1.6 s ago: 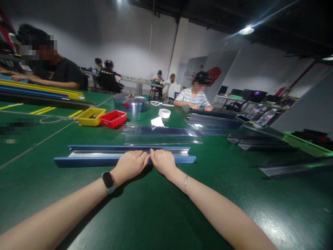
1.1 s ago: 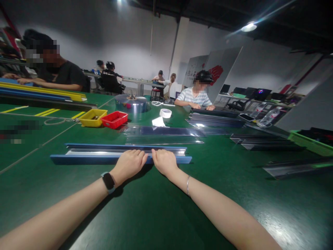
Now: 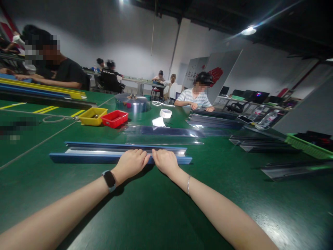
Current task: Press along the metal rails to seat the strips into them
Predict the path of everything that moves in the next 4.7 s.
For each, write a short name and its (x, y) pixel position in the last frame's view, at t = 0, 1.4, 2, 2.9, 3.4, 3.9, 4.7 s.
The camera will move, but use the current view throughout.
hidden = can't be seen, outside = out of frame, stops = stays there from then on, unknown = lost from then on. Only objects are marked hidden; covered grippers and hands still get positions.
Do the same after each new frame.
long blue metal rail: (121, 153) (120, 154) (115, 156) (117, 156) (117, 155) (118, 156) (112, 157)

